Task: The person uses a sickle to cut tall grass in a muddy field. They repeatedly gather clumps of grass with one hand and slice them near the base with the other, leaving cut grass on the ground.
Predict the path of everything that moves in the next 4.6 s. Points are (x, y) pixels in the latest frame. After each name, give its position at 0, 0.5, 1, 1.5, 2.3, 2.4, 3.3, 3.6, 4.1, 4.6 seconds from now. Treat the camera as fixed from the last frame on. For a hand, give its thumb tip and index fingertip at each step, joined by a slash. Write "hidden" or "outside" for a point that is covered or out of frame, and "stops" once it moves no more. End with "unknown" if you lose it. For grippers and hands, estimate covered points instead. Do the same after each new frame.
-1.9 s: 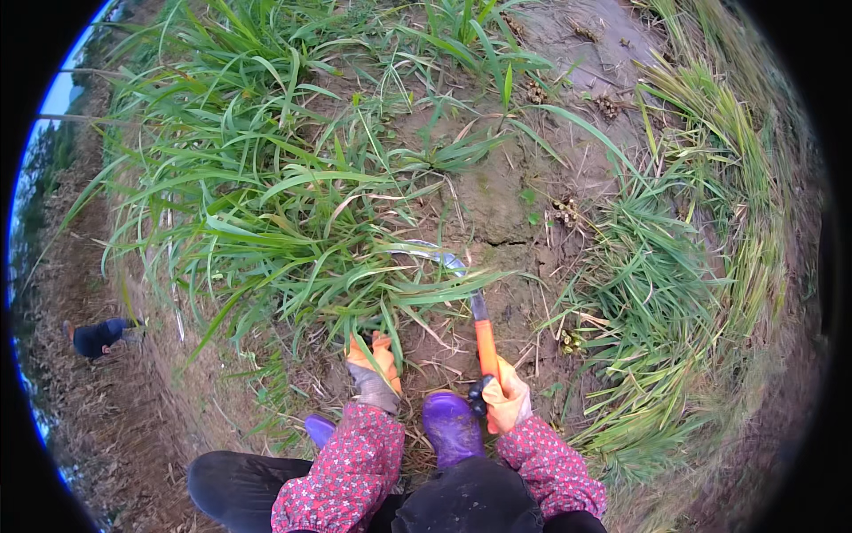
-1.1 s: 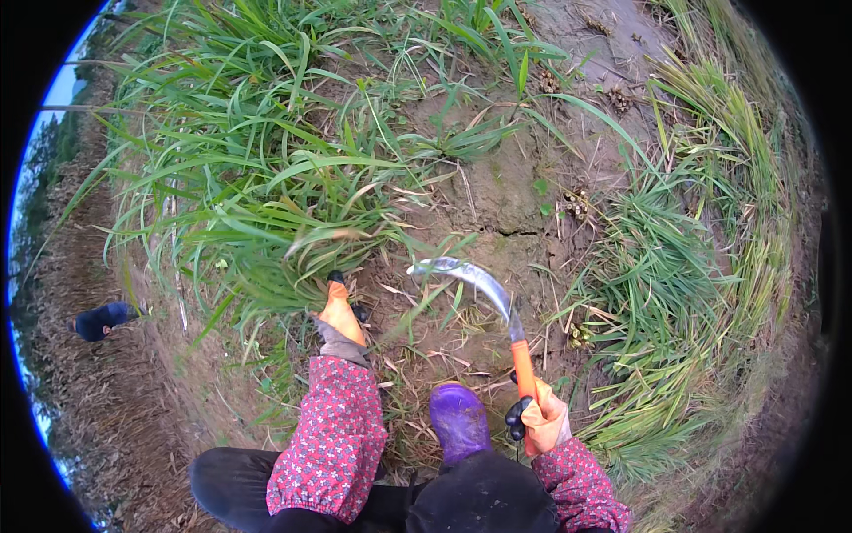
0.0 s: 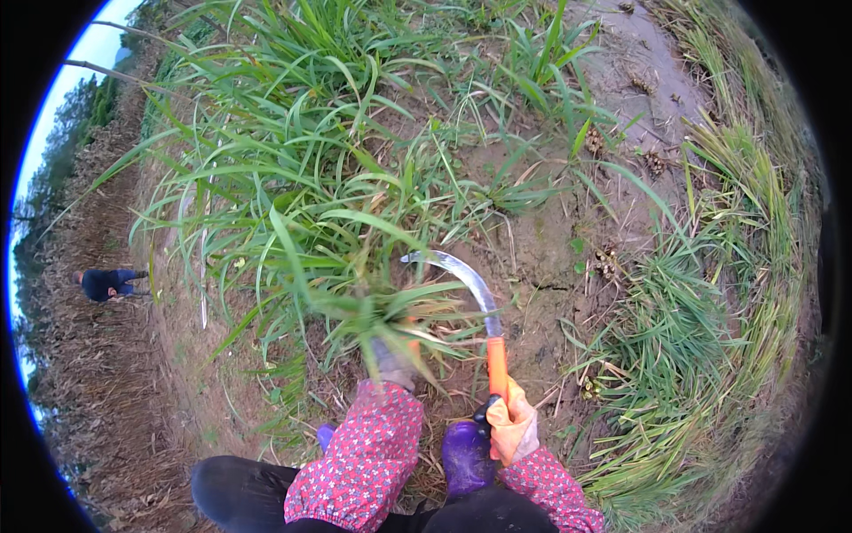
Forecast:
sickle with orange handle: (494, 337) (448, 298) (500, 379) (444, 332) (534, 384) (568, 373) (539, 308) (585, 318) (575, 264) (497, 279)
bunch of green grass: (373, 317) (395, 242) (420, 218) (380, 318) (400, 260) (546, 312) (525, 181) (594, 249) (596, 167) (468, 267)
left hand: (416, 319)/(405, 307) (400, 259)/(389, 254) (417, 275)/(401, 261) (397, 351)/(384, 340) (435, 321)/(431, 305) (517, 370)/(524, 346) (511, 227)/(502, 211) (566, 292)/(566, 270) (569, 204)/(564, 191) (449, 310)/(437, 293)
right hand: (491, 403)/(498, 375) (466, 347)/(470, 324) (508, 430)/(505, 411) (463, 390)/(462, 369) (535, 444)/(535, 429) (552, 435)/(554, 426) (531, 369)/(536, 349) (572, 342)/(573, 332) (554, 321)/(552, 315) (494, 336)/(496, 321)

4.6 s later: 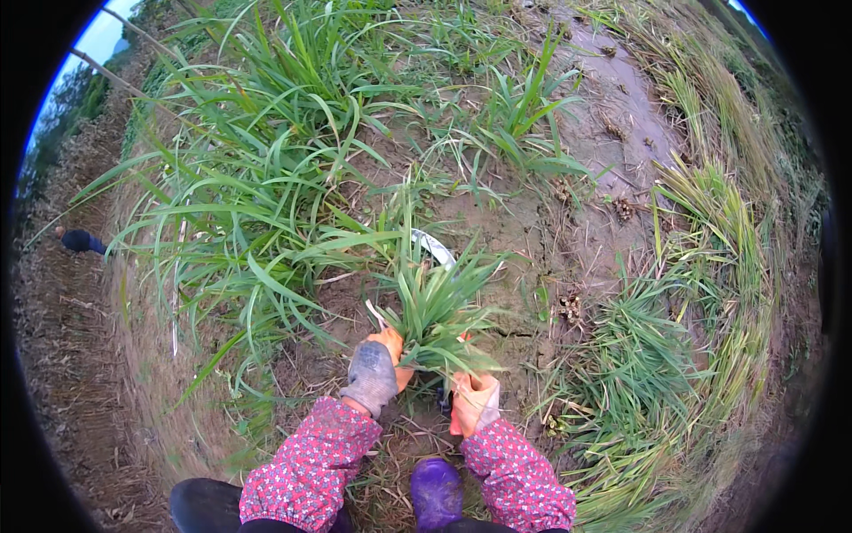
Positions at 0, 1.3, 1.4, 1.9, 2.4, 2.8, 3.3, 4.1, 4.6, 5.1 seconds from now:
sickle with orange handle: (461, 326) (434, 283) (434, 288) (508, 242) (487, 239) (478, 375) (426, 368) (406, 367) (379, 391) (324, 350)
bunch of green grass: (433, 313) (407, 213) (413, 203) (457, 269) (484, 171) (460, 309) (402, 400) (376, 406) (337, 301) (292, 306)
left hand: (414, 354)/(402, 337) (401, 254)/(388, 233) (407, 238)/(396, 218) (417, 301)/(415, 274) (444, 198)/(437, 185) (446, 352)/(451, 331) (380, 458)/(403, 435) (334, 413)/(335, 398) (324, 341)/(317, 330) (281, 344)/(270, 331)
right hand: (457, 380)/(459, 366) (439, 343)/(439, 326) (432, 344)/(433, 329) (488, 308)/(495, 291) (472, 296)/(478, 281) (473, 430)/(475, 409) (420, 452)/(423, 445) (415, 439)/(417, 415) (376, 445)/(384, 424) (327, 392)/(340, 368)

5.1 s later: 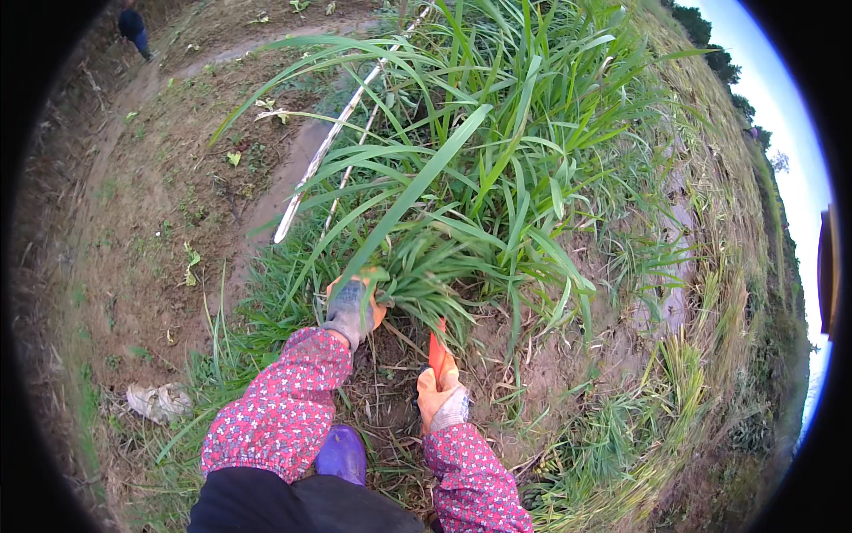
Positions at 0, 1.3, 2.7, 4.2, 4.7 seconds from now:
sickle with orange handle: (438, 333) (497, 388) (490, 344) (488, 392) (546, 317)
bunch of green grass: (423, 273) (551, 410) (499, 285) (537, 302) (539, 356)
left hand: (382, 299)/(375, 279) (482, 437)/(498, 416) (457, 290)/(454, 269) (486, 336)/(488, 317) (481, 349)/(489, 337)
right hand: (422, 374)/(440, 355) (441, 461)/(452, 448) (460, 388)/(475, 372) (461, 434)/(459, 432) (502, 395)/(496, 406)

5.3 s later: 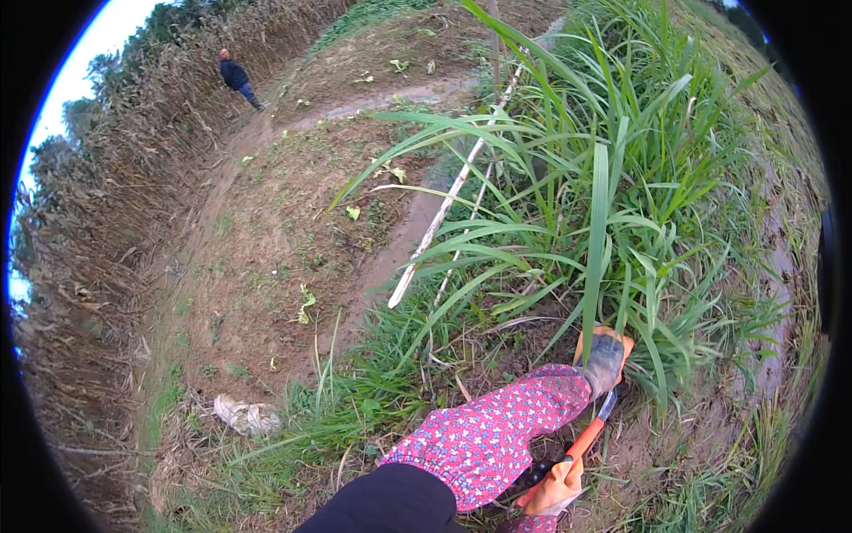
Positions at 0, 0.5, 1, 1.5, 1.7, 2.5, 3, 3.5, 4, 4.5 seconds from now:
sickle with orange handle: (599, 421) (583, 444) (600, 404) (599, 454) (617, 447) (645, 414) (634, 367) (620, 404) (615, 396) (608, 348)
bunch of green grass: (659, 349) (653, 356) (638, 338) (652, 420) (657, 409) (693, 353) (683, 319) (691, 334) (641, 359) (651, 287)
left hand: (614, 363)/(615, 355) (606, 368)/(609, 359) (595, 347)/(597, 334) (596, 423)/(610, 400) (600, 407)/(616, 384) (635, 363)/(646, 339) (642, 327)/(652, 305) (647, 342)/(652, 324) (592, 367)/(605, 348) (622, 316)/(617, 296)
right hand: (567, 462)/(575, 449) (553, 481)/(552, 476) (570, 445)/(578, 432) (560, 488)/(570, 479) (600, 460)/(603, 456) (607, 448)/(615, 439) (605, 400)/(602, 400) (586, 440)/(586, 440) (588, 421)/(601, 407) (587, 386)/(592, 375)

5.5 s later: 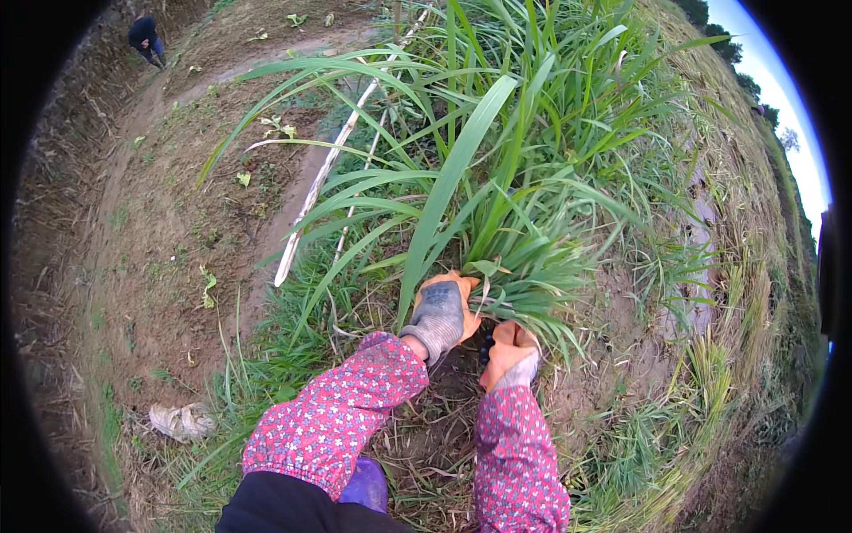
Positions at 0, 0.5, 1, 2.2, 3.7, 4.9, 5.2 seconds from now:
sickle with orange handle: (487, 333) (488, 265) (512, 389) (428, 250) (621, 357) (617, 336) (623, 353)
bunch of green grass: (526, 277) (504, 214) (560, 256) (516, 335) (668, 384) (671, 320) (653, 335)
left hand: (484, 310)/(477, 287) (483, 236)/(473, 223) (528, 316)/(530, 277) (456, 433)/(472, 414) (633, 360)/(634, 349) (638, 304)/(640, 294) (620, 324)/(623, 306)
right hand: (501, 326)/(501, 325) (484, 309)/(488, 299) (498, 446)/(499, 433) (516, 410)/(525, 384) (595, 428)/(588, 420) (602, 376)/(601, 363) (609, 381)/(613, 369)

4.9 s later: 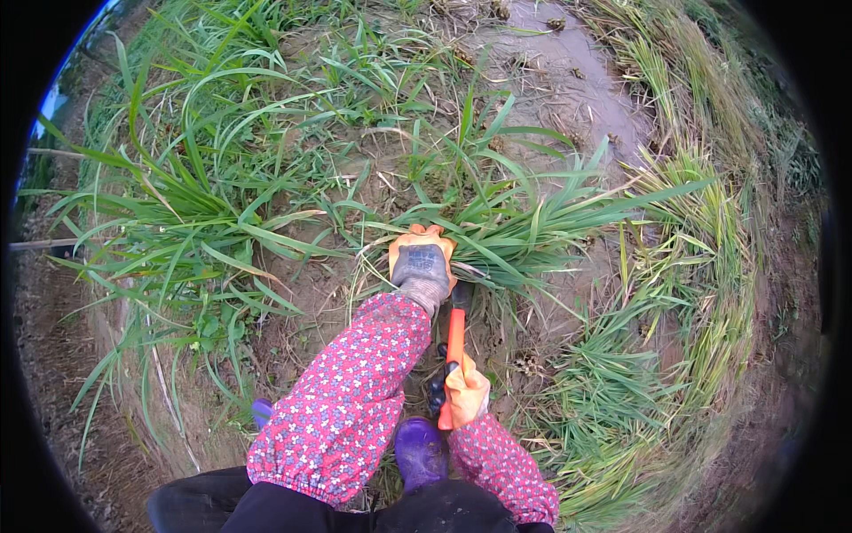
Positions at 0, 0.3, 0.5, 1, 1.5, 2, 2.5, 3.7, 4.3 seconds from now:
sickle with orange handle: (458, 312) (468, 335) (460, 305) (462, 304) (448, 320) (519, 254) (467, 300) (411, 287) (479, 368)
bunch of green grass: (519, 243) (505, 281) (484, 222) (486, 231) (494, 241) (578, 331) (535, 228) (395, 199) (480, 259)
left hand: (440, 273)/(438, 256) (429, 316)/(426, 288) (439, 285)/(415, 263) (431, 277)/(411, 259) (433, 281)/(420, 251) (497, 315)/(489, 295) (463, 254)/(464, 237) (355, 258)/(345, 248) (464, 329)/(461, 314)
right hand: (452, 378)/(453, 356) (456, 386)/(462, 363) (459, 355)/(466, 330) (467, 350)/(472, 325) (456, 389)/(461, 365) (495, 365)/(495, 367) (460, 363)/(457, 348) (420, 339)/(425, 318) (487, 422)/(481, 404)

